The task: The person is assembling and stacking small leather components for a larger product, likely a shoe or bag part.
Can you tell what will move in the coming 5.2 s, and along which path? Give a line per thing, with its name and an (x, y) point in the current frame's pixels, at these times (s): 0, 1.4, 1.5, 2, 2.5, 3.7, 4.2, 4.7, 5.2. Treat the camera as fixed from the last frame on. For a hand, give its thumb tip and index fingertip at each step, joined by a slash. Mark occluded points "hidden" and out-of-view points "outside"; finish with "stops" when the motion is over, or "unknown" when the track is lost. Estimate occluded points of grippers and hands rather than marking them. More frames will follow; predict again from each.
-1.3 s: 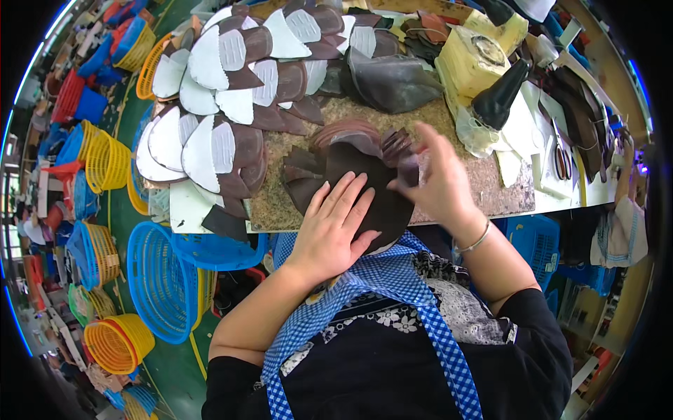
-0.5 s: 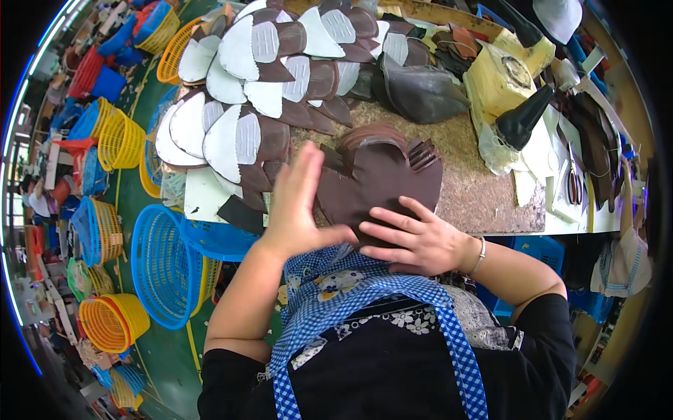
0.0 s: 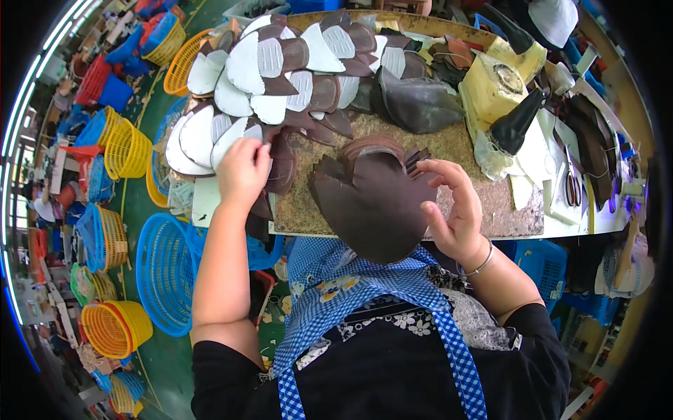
brown shoe upper with white toe patch: (248, 142) (384, 200) (387, 199) (386, 213) stops
brown leather lining piece: (417, 103) (417, 103) (419, 99) (385, 192) (341, 177) (350, 164) (340, 167) (360, 135) (398, 205)
clear plastic backing film: hidden hidden hidden hidden hidden (387, 177) (429, 163) hidden hidden
left hand: (270, 150)/(263, 149) (393, 259)/(401, 226) (393, 261)/(402, 226) (385, 206)/(366, 150) (379, 203)/(379, 190) (375, 188)/(364, 192) (281, 139)/(295, 139) (389, 175)/(384, 158) (348, 170)/(373, 173)
right hand: (417, 206)/(431, 164) (421, 136)/(426, 114) (421, 134)/(424, 121) (415, 188)/(411, 181) (391, 174)/(384, 161) (398, 154)/(398, 154) (465, 143)/(457, 147) (466, 256)/(449, 225) (435, 176)/(393, 176)

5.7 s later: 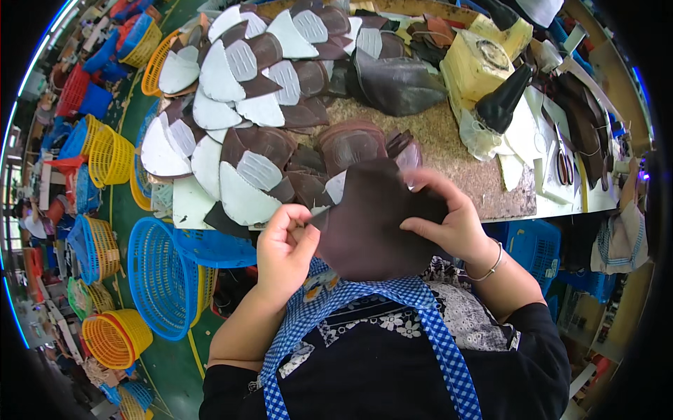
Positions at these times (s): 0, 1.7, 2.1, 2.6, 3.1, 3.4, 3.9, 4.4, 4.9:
brown leather lining piece: (376, 220) (359, 189) (354, 193) hidden hidden hidden hidden hidden hidden
brown shoe upper with white toe patch: (257, 175) (257, 175) (249, 178) (341, 173) (368, 183) stops
brown leather lining piece: (400, 84) (400, 84) (400, 84) (400, 84) (390, 80) (372, 87) (343, 193) (273, 189) (292, 182)
left hand: (316, 223)/(309, 218) (269, 231)/(252, 186) (258, 211)/(248, 187) (375, 251)/(374, 203) (375, 242)/(372, 211) (346, 219)/(307, 166) (324, 204)/(307, 188) (324, 194)/(331, 177) (341, 178)/(330, 180)
right hand: (407, 227)/(407, 170) (356, 269)/(338, 195) (385, 213)/(386, 149) (376, 167)/(368, 168) (396, 111)/(399, 103) (411, 111)/(406, 110) (361, 151)/(355, 144) (352, 196)/(331, 167) (362, 182)/(354, 183)

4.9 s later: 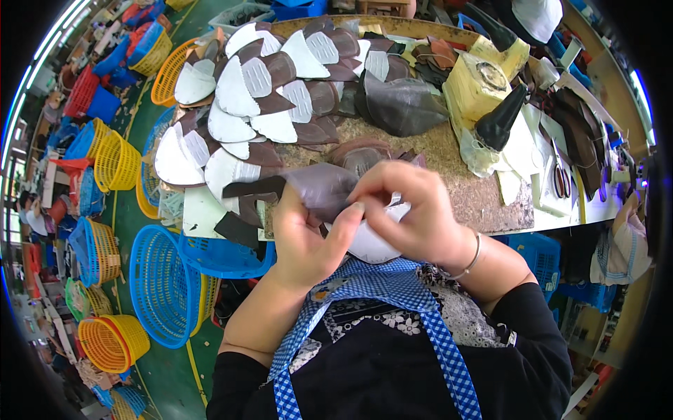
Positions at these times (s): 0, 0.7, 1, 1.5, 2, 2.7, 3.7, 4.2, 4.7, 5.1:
brown leather lining piece: (313, 189) (325, 179) (254, 231) (321, 261) (328, 169) (383, 231) (365, 205) (375, 205) (366, 196) (366, 196)
clear plastic backing film: hidden (370, 174) (457, 249) hidden hidden hidden hidden hidden hidden hidden
left hand: (353, 188)/(343, 191) (298, 165)/(298, 166) (225, 163)/(251, 157) (322, 213)/(326, 227) (357, 208)/(345, 209) (343, 228)/(340, 217) (304, 193)/(294, 183) (379, 274)/(373, 200) (247, 123)/(246, 94) (225, 104)/(224, 97)
right hand: (372, 193)/(364, 194) (381, 146)/(378, 150) (470, 228)/(468, 231) (390, 225)/(388, 204) (399, 198)/(363, 208) (417, 230)/(412, 174) (393, 199)/(383, 171) (411, 161)/(423, 130) unknown

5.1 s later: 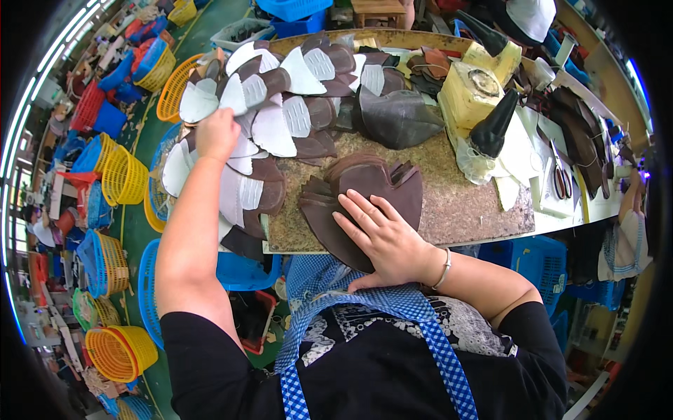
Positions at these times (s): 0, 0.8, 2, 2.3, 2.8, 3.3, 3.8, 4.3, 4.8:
brown shoe upper with white toe patch: (250, 92) (369, 204) (365, 230) stops
brown leather lining piece: (400, 118) (400, 118) (322, 186) (292, 205) (302, 205) (332, 197) (339, 204) (297, 206) (404, 202)
clear plastic backing film: hidden hidden hidden hidden hidden (348, 184) (337, 161) (464, 265) hidden
left hand: (230, 122)/(229, 115) (385, 280)/(380, 252) (353, 204)/(359, 189) (350, 210)/(353, 195) (347, 217)/(350, 202) (348, 206)/(339, 211) (323, 179)/(323, 170) (291, 170)/(301, 169) (312, 215)/(324, 237)
right hand: (353, 286)/(342, 212) (398, 155)/(407, 131) (366, 193)/(354, 181) (372, 207)/(357, 184) (371, 214)/(357, 190) (370, 182)/(371, 178) (351, 190)/(359, 185) (484, 263)/(480, 251) (456, 190)/(404, 171)

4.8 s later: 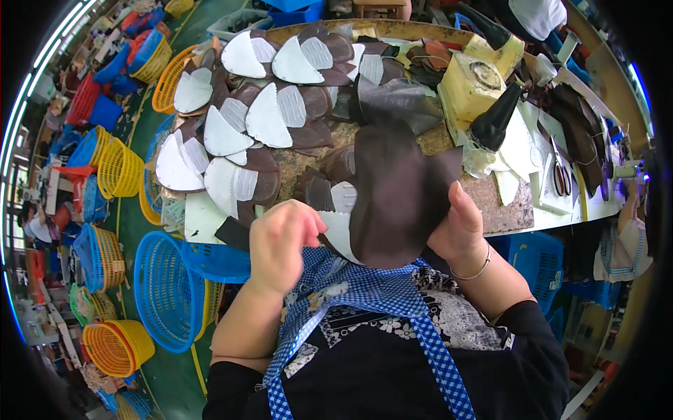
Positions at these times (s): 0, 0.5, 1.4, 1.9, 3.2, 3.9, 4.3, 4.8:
brown leather lining piece: (400, 194) (373, 237) (366, 206) (367, 191) hidden hidden hidden hidden
brown shoe upper with white toe patch: (286, 110) (286, 110) (286, 110) (286, 110) (360, 210) (362, 223) stops
brown leather lining piece: (400, 103) (400, 103) (400, 103) (400, 103) (400, 103) (373, 219) (314, 180) (292, 191)
left hand: (303, 208)/(316, 230) (333, 225)/(324, 218) (348, 212)/(333, 187) (370, 279)/(360, 192) (381, 276)/(375, 233) (353, 204)/(343, 181) (358, 216)/(361, 202) (337, 204)/(345, 190)
right hand: (454, 182)/(400, 162) (397, 241)/(395, 202) (385, 212)/(376, 179) (359, 250)/(350, 189) (401, 144)/(410, 122) (392, 190)/(384, 174) (367, 188)/(361, 171) (364, 201)/(350, 176)

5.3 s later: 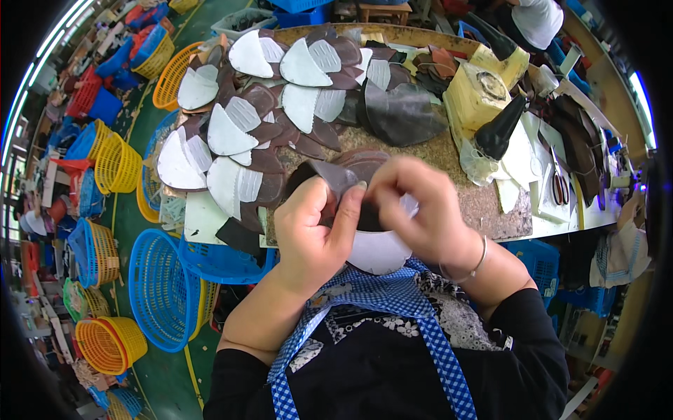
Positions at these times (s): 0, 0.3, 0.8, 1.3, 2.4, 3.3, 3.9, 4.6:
brown leather lining piece: (336, 189) (356, 182) (287, 199) (409, 215) (376, 228) (380, 215) (366, 205) (366, 205)
clear plastic backing film: hidden (386, 167) (436, 231) hidden hidden hidden hidden hidden
brown shoe upper with white toe patch: (319, 59) (319, 59) (319, 59) (319, 59) (319, 59) (319, 59) (319, 59) (360, 172)
left hand: (355, 193)/(340, 205) (355, 180)/(344, 188) (247, 157)/(264, 155) (432, 285)/(415, 258) (326, 221)/(319, 231) (379, 273)/(381, 218) (285, 122)/(284, 99) (378, 239)/(387, 218)
right hand: (376, 201)/(372, 197) (384, 156)/(384, 151) (461, 215)/(459, 217) (454, 206)/(411, 192) (411, 229)/(402, 203) (427, 183)/(447, 139) (357, 285)/(351, 201) (394, 142)/(398, 133)

